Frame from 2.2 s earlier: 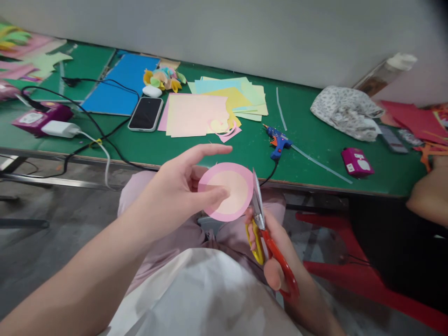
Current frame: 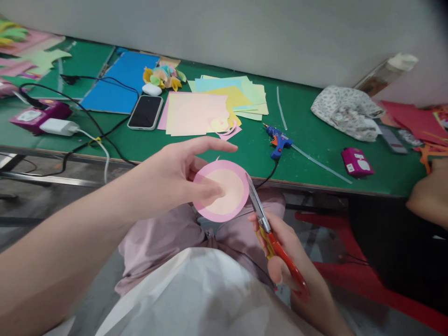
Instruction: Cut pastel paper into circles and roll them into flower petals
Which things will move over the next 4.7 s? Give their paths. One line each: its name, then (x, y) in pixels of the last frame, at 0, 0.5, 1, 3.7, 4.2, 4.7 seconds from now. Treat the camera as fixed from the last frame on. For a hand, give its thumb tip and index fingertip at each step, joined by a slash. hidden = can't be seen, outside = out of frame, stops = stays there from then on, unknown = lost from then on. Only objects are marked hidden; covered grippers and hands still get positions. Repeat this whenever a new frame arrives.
layered pink paper circle: (221, 190) (220, 192) (223, 193) (222, 200) (219, 203) (218, 195)
left hand: (220, 188)/(229, 153) (219, 188)/(229, 154) (222, 189)/(234, 154) (218, 196)/(244, 166) (218, 199)/(244, 172) (216, 190)/(240, 161)
right hand: (251, 268)/(244, 220) (253, 254)/(251, 217) (245, 263)/(244, 218) (253, 269)/(252, 223) (255, 280)/(255, 227) (268, 260)/(258, 234)

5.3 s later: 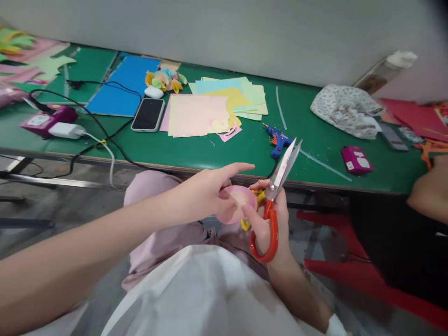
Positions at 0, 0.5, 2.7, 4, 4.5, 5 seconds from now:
layered pink paper circle: (237, 203) (231, 184) (218, 178) (219, 184) stops
red and yellow handled scissors: (271, 198) (278, 198) (252, 219) hidden hidden (256, 223)
left hand: (233, 198)/(254, 168) (233, 182)/(221, 149) (218, 177)/(197, 141) (222, 182)/(206, 144) (223, 183)/(209, 146) (222, 183)/(210, 145)
right hand: (244, 203)/(259, 186) (251, 203)/(265, 188) (250, 257)/(233, 208) unknown

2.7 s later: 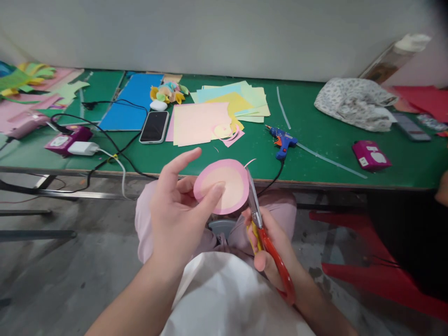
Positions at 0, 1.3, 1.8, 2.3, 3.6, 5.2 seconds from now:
layered pink paper circle: (222, 187) (223, 193) (224, 194) (224, 194) (226, 199) (225, 203)
left hand: (222, 185)/(198, 151) (226, 190)/(208, 153) (227, 191)/(211, 155) (226, 191)/(212, 154) (230, 195)/(220, 160) (224, 197)/(228, 161)

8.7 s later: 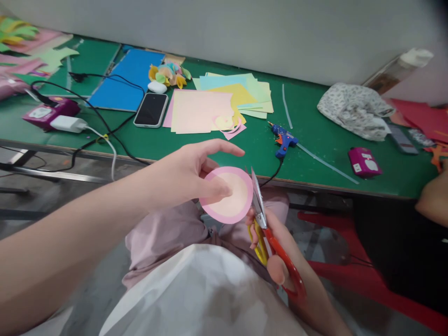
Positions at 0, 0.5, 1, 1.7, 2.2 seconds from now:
right hand: (263, 255)/(244, 211) (257, 262)/(243, 212) unknown

